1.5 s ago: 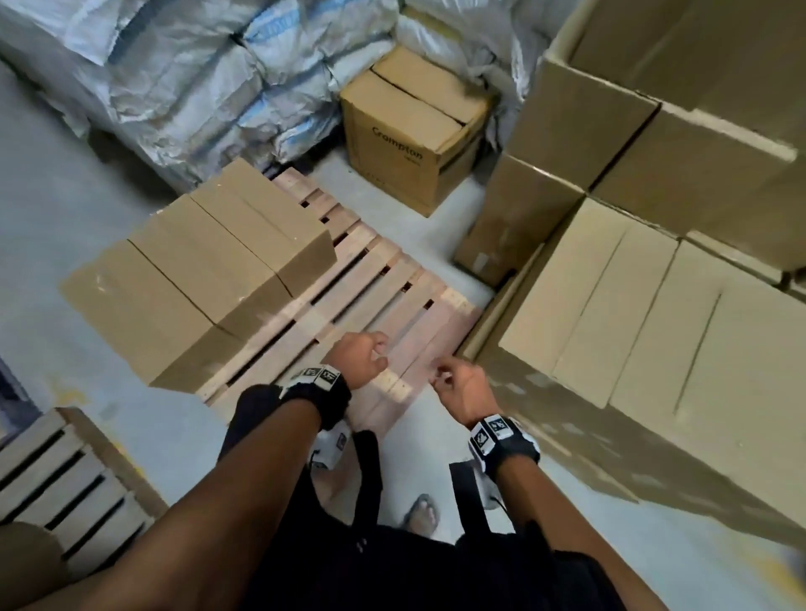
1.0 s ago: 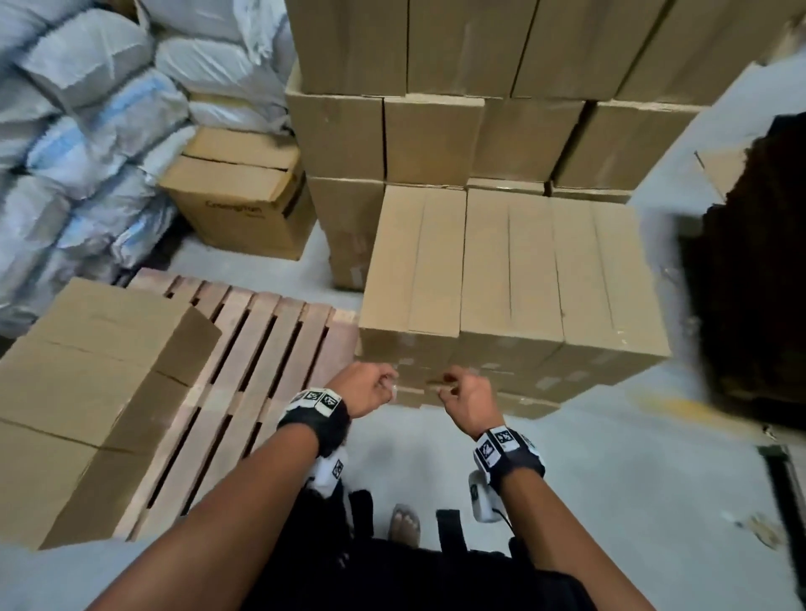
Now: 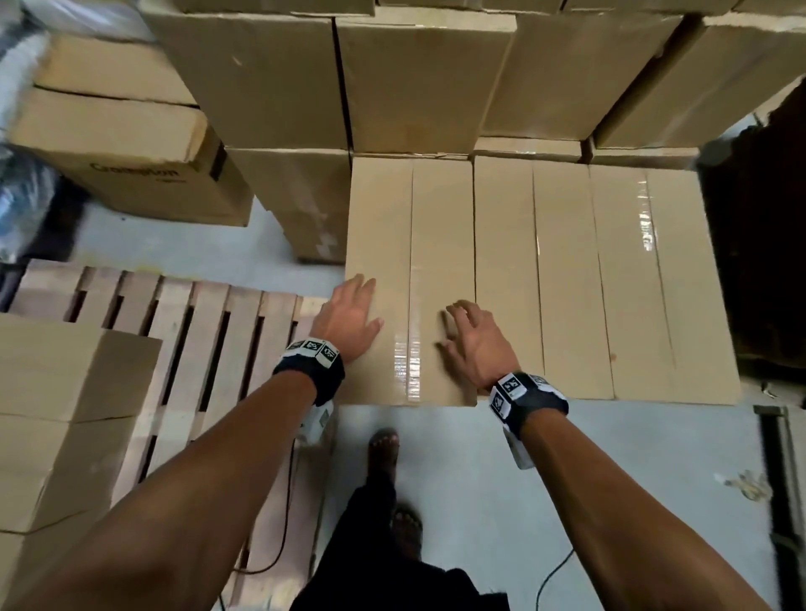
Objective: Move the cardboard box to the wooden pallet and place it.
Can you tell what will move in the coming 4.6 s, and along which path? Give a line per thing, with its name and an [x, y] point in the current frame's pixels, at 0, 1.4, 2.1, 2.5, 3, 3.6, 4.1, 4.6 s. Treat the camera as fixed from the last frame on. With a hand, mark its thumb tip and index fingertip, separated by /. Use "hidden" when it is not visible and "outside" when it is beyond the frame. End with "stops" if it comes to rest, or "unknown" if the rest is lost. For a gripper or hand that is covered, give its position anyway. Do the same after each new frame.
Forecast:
long brown cardboard box: [411, 277] [397, 277] [399, 280] [387, 319] [327, 460] [91, 494] outside outside
left hand: [379, 318]/[370, 280] [377, 303]/[373, 264] [382, 297]/[372, 262] [367, 330]/[350, 293] [287, 482]/[257, 431] [5, 556]/outside outside outside
right hand: [445, 343]/[453, 311] [409, 302]/[425, 263] [409, 304]/[427, 264] [402, 333]/[417, 291] [349, 483]/[353, 408] [54, 541]/[66, 443] outside outside

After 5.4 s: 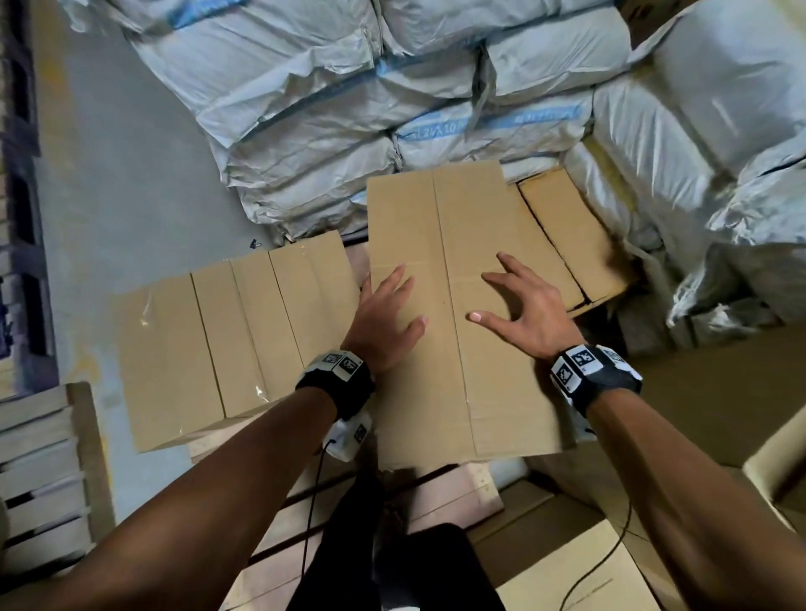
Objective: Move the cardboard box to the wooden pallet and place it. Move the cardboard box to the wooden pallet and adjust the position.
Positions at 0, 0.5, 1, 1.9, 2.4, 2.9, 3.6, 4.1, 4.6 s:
long brown cardboard box: [453, 309] [441, 291] [415, 290] [391, 283] stops
left hand: [424, 318]/[412, 280] [423, 294]/[408, 267] [407, 298]/[394, 281] [397, 354]/[378, 324] [387, 361]/[377, 332] [388, 362]/[386, 350] [417, 424]/[417, 406] [461, 602]/[468, 568] outside
right hand: [473, 316]/[485, 277] [454, 292]/[460, 255] [429, 298]/[429, 270] [417, 320]/[427, 296] [421, 333]/[432, 310] [435, 360]/[428, 353] [456, 447]/[456, 428] outside outside

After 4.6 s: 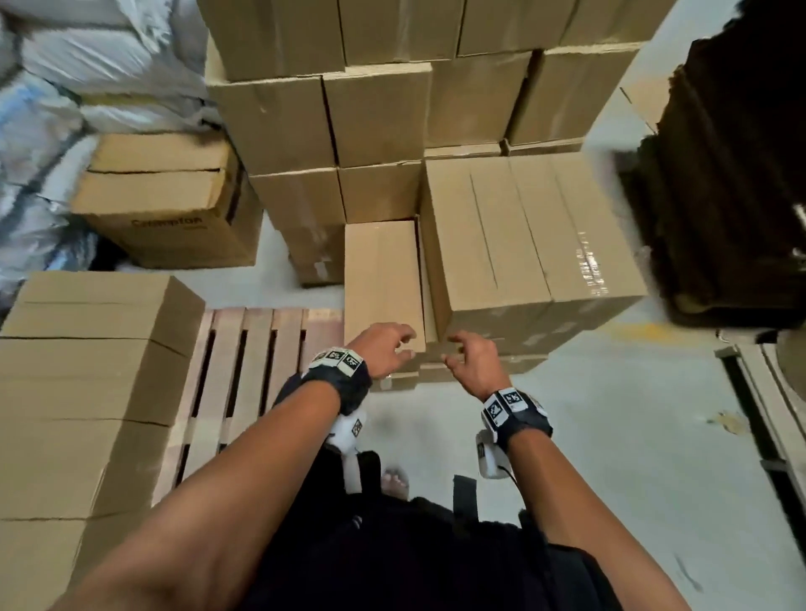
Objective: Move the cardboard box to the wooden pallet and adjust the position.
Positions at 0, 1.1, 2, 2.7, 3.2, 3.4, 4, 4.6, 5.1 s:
long brown cardboard box: [485, 231] [485, 231] [475, 236] [473, 238] [474, 238] [476, 237] [474, 236] [477, 237] [458, 260]
left hand: [413, 353]/[413, 336] [499, 259]/[496, 252] [478, 254]/[460, 231] [469, 256]/[452, 236] [464, 245]/[455, 223] [464, 241]/[457, 223] [471, 244]/[457, 222] [470, 236]/[455, 212] [463, 268]/[433, 238]
right hand: [443, 356]/[446, 339] [550, 277]/[546, 261] [506, 252]/[508, 235] [488, 246]/[494, 221] [491, 251]/[495, 223] [499, 256]/[495, 223] [496, 254]/[490, 221] [501, 235]/[498, 208] [504, 261]/[488, 223]

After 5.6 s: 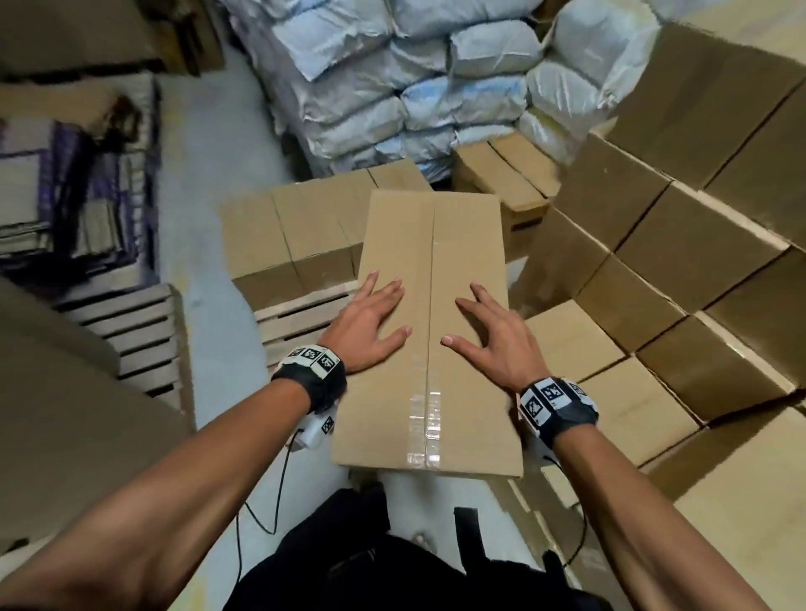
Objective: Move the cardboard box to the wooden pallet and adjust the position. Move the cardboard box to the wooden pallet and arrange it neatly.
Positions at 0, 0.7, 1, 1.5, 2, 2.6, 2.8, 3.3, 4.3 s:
long brown cardboard box: [429, 328] [278, 304] [272, 298] [286, 331] [286, 333] [285, 331] [284, 330] [284, 330] [279, 338]
left hand: [408, 327]/[400, 286] [238, 296]/[228, 276] [238, 292]/[228, 274] [263, 329]/[257, 317] [267, 336]/[260, 323] [265, 333]/[257, 318] [265, 333]/[257, 318] [264, 333]/[257, 318] [270, 350]/[271, 348]
right hand: [444, 337]/[459, 300] [268, 290]/[275, 266] [263, 285]/[269, 267] [283, 323]/[287, 309] [286, 331]/[289, 318] [282, 329]/[288, 315] [282, 329]/[288, 315] [283, 330]/[288, 313] [313, 353]/[314, 345]

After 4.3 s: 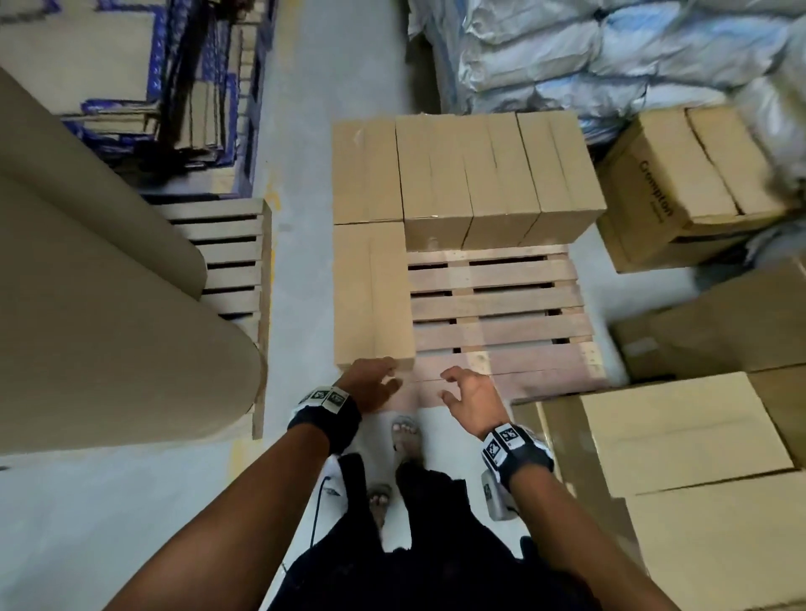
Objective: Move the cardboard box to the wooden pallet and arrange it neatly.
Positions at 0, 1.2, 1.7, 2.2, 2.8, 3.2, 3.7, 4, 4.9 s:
long brown cardboard box: hidden outside outside outside outside outside outside [721, 514] [516, 296]
left hand: [397, 380]/[395, 372] outside outside outside outside outside outside [710, 530]/[702, 466] [500, 310]/[489, 276]
right hand: [443, 394]/[443, 379] outside outside outside outside outside outside [788, 585]/[799, 518] [542, 308]/[542, 278]

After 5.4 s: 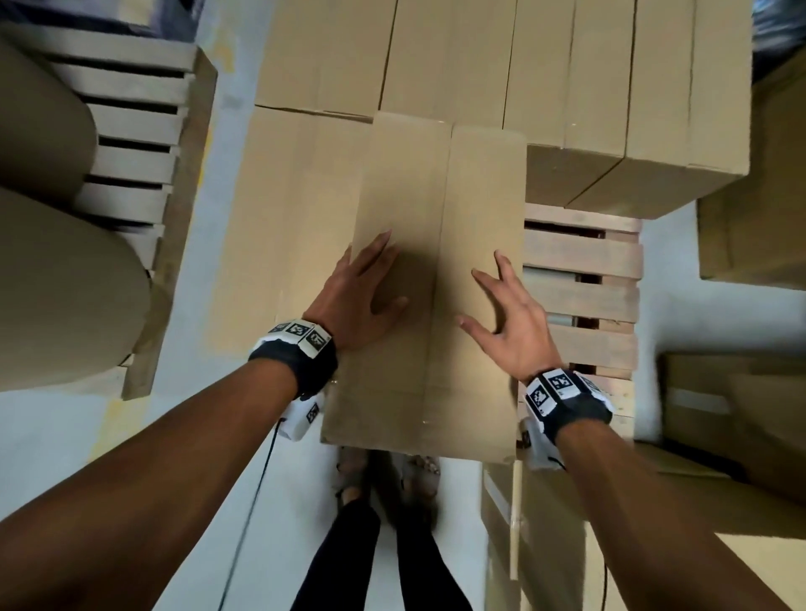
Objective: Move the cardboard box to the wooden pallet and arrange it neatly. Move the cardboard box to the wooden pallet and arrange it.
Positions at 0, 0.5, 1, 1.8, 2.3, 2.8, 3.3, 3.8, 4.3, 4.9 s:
long brown cardboard box: [436, 280] [428, 258] [420, 258] [427, 245] [413, 250] stops
left hand: [404, 299]/[392, 246] [395, 277]/[389, 231] [355, 398]/[344, 326] [326, 364]/[344, 327] [338, 412]/[348, 386] outside outside outside outside outside
right hand: [460, 317]/[476, 274] [442, 291]/[457, 260] [399, 394]/[432, 329] [438, 388]/[431, 335] [444, 430]/[440, 396] outside outside outside outside outside

